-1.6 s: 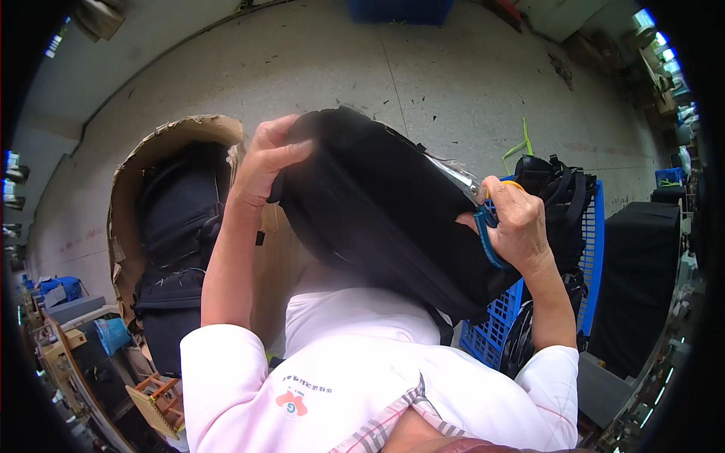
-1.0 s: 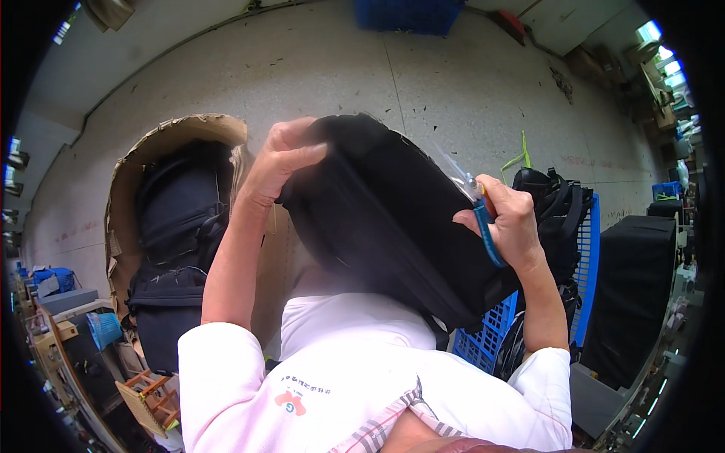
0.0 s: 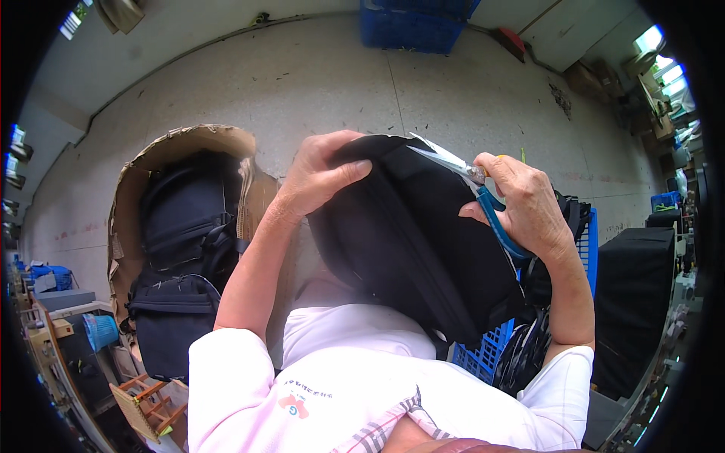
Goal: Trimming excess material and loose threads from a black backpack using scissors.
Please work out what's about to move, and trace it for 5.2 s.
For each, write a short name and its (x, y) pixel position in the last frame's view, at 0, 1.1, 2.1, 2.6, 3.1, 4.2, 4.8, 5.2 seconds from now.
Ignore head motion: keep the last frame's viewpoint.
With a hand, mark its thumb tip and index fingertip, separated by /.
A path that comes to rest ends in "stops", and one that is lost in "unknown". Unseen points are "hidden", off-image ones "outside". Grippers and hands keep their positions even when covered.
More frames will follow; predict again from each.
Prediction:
scissors with blue and yellow handles: (476, 174) (479, 169) (592, 116) (641, 222) (570, 216) (518, 244) (510, 241) (511, 250)
black backpack piece: (410, 236) (419, 237) (466, 186) (491, 162) (444, 138) (412, 258) (412, 260) (413, 267)
left hand: (372, 171)/(374, 151) (390, 171)/(393, 154) (375, 152)/(375, 137) (384, 73)/(409, 96) (363, 64)/(369, 47) (410, 205)/(419, 185) (404, 212)/(415, 196) (403, 221)/(412, 204)
right hand: (458, 212)/(481, 169) (467, 202)/(487, 167) (549, 151)/(548, 96) (602, 231)/(611, 208) (528, 226)/(545, 201) (499, 283)/(521, 234) (493, 278)/(513, 239) (498, 278)/(516, 249)

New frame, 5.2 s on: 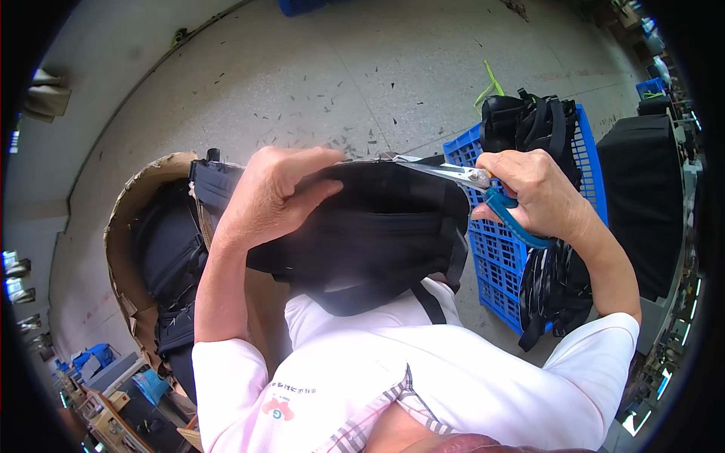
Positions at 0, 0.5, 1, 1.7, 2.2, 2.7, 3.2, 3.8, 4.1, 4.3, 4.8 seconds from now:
scissors with blue and yellow handles: (479, 178) (475, 179) (443, 155) (450, 165) (371, 251) (476, 155) (462, 162) (464, 163) (456, 155) (454, 155) (430, 148)
black backpack piece: (362, 232) (362, 236) (366, 238) (341, 233) (321, 214) (345, 218) (341, 226) (338, 223) stops
left hand: (335, 187)/(338, 165) (338, 192)/(342, 171) (361, 186)/(365, 161) (245, 193)/(227, 167) (243, 164)/(232, 150) (227, 169)/(217, 153) (214, 179)/(205, 163) (216, 176)/(210, 161) (214, 177)/(208, 162) (212, 179)/(207, 164) (213, 183)/(208, 168)
right hand: (471, 216)/(487, 174) (469, 229)/(482, 178) (427, 204)/(422, 144) (435, 200)/(427, 163) (385, 229)/(361, 217) (473, 206)/(481, 143) (467, 215)/(469, 150) (462, 204)/(472, 153) (460, 198)/(461, 137) (461, 200)/(462, 136) (438, 194)/(437, 134)

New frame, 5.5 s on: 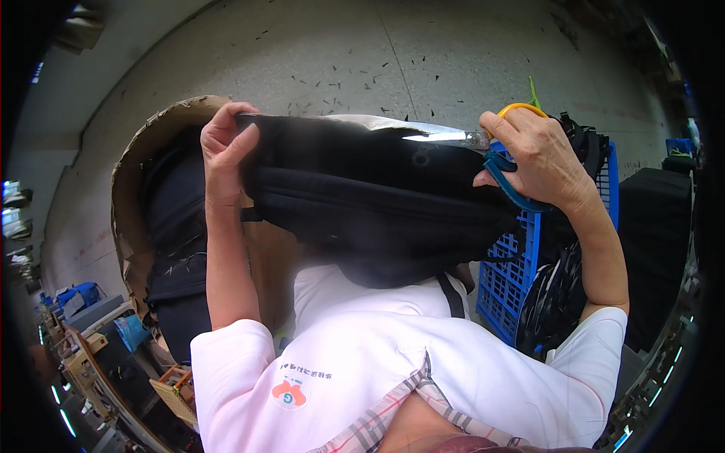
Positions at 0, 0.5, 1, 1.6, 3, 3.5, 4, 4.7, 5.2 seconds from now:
scissors with blue and yellow handles: (478, 139) (472, 137) (458, 131) (437, 126) (433, 105) (476, 112) (472, 140) (452, 138) (435, 134)
black backpack piece: (374, 198) (360, 199) (358, 201) (356, 200) (375, 211) (380, 184) (380, 185) (368, 188) (361, 190)
left hand: (255, 130)/(253, 114) (269, 143)/(264, 117) (269, 142)/(265, 121) (271, 136)/(270, 121) (377, 125)/(370, 126) (316, 138)/(307, 103) (307, 140)/(298, 102) (302, 149)/(292, 108) (304, 154)/(292, 113)
right hand: (475, 180)/(486, 124) (475, 176)/(484, 126) (461, 163)/(468, 118) (445, 155)/(445, 101) (425, 154)/(409, 121) (464, 166)/(462, 114) (468, 194)/(481, 140) (444, 190)/(459, 137) (426, 186)/(446, 136)

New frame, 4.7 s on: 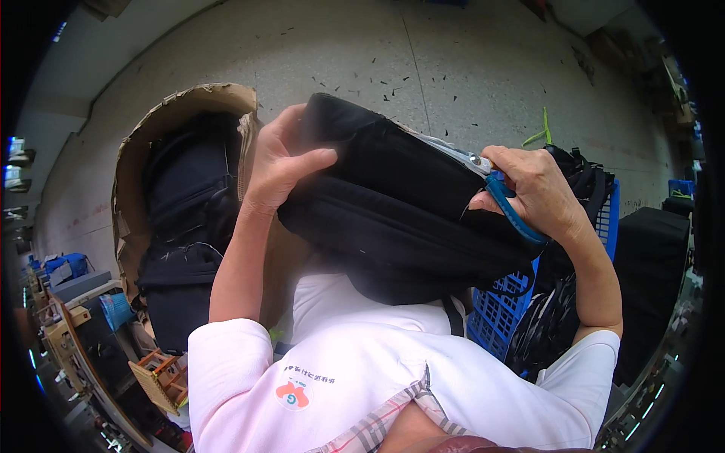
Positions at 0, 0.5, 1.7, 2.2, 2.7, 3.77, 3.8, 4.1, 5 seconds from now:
scissors with blue and yellow handles: (481, 165) (467, 160) (477, 124) (472, 126) (518, 166) (559, 268) (558, 260) (585, 222) (401, 292)
black backpack piece: (402, 204) (398, 205) (397, 199) (264, 112) (132, 212) (191, 212) stops
black backpack piece: (589, 185) (589, 185) (589, 185) (589, 185) (589, 185) (589, 185) (589, 185) (593, 215) (446, 192)
left hand: (336, 154)/(328, 110) (338, 159)/(328, 115) (322, 144)/(316, 110) (113, 45)/(128, 39) unknown
right hand: (469, 214)/(486, 165) (453, 208)/(475, 163) (461, 163)/(474, 140) (455, 149)/(446, 126) (498, 172)/(497, 157) (547, 271)/(558, 273) (548, 263)/(562, 264) (573, 215)/(585, 220) (405, 276)/(426, 261)

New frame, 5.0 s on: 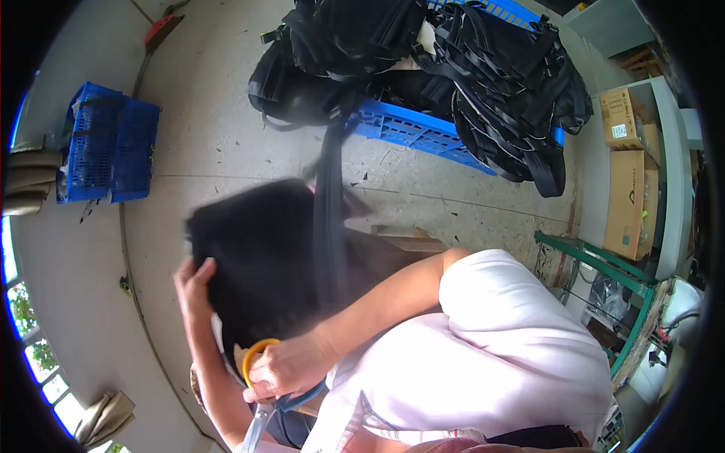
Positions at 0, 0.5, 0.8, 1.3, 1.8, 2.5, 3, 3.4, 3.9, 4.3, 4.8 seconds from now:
scissors with blue and yellow handles: (264, 410) (128, 249) (225, 222) (287, 229) (299, 141) (437, 82) (247, 261) (249, 283) (245, 283) (235, 287) (223, 309)
black backpack piece: (266, 266) (228, 326) (251, 329) (226, 362) (235, 368) (280, 297) (288, 299) (283, 310) (281, 314) (278, 318) (276, 324)
left hand: (214, 258)/(213, 250) (176, 359)/(170, 340) (198, 311)/(150, 280) (296, 433)/(298, 414) (204, 336)/(196, 328) (208, 361)/(198, 358) (206, 369)/(195, 367) (210, 370)/(199, 370) (215, 367)/(207, 366) stops
right hand: (268, 392)/(248, 390) (194, 314)/(125, 261) (253, 273)/(227, 241) (266, 252)/(232, 230) (308, 155)/(285, 135) (446, 107)/(420, 73) (326, 323)/(238, 241) (310, 322)/(241, 269) (296, 314)/(240, 275) (279, 313)/(230, 279) (269, 333)/(212, 301)

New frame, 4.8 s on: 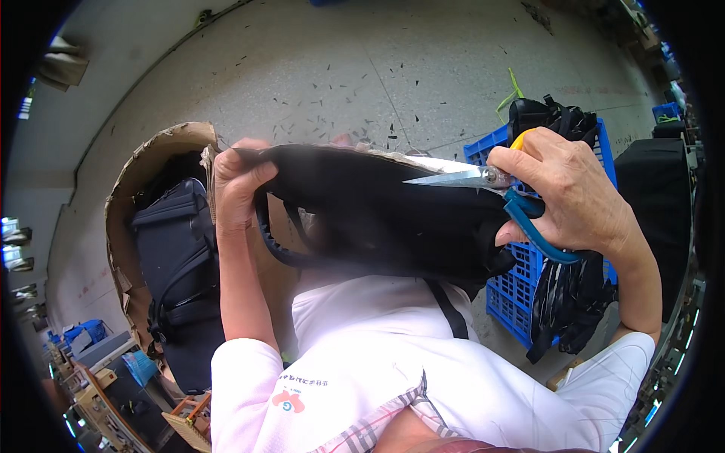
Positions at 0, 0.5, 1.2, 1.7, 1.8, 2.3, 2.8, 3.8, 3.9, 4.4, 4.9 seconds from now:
scissors with blue and yellow handles: (493, 177) (481, 172) (431, 153) (430, 150) (414, 150) (406, 145) (420, 145) (394, 126) (395, 127) (411, 109) (388, 116)
black backpack piece: (385, 215) (376, 214) (372, 218) (369, 216) (368, 216) (357, 217) (357, 212) (357, 202) (357, 201) (359, 197) (360, 195)
left hand: (275, 168)/(269, 153) (274, 174)/(267, 158) (281, 185)/(274, 168) (288, 183)/(281, 164) (290, 184)/(283, 165) (291, 186)/(283, 166) (299, 181)/(293, 159) (307, 169)/(301, 147) (307, 168)/(301, 144) (316, 155)/(311, 138) (324, 148)/(318, 138)
right hand: (497, 237)/(504, 164) (483, 227)/(490, 164) (443, 205)/(445, 142) (436, 198)/(438, 141) (426, 196)/(427, 137) (417, 190)/(416, 135) (427, 187)/(425, 141) (407, 182)/(401, 122) (405, 179)/(399, 125) (409, 167)/(403, 111) (398, 170)/(392, 110)

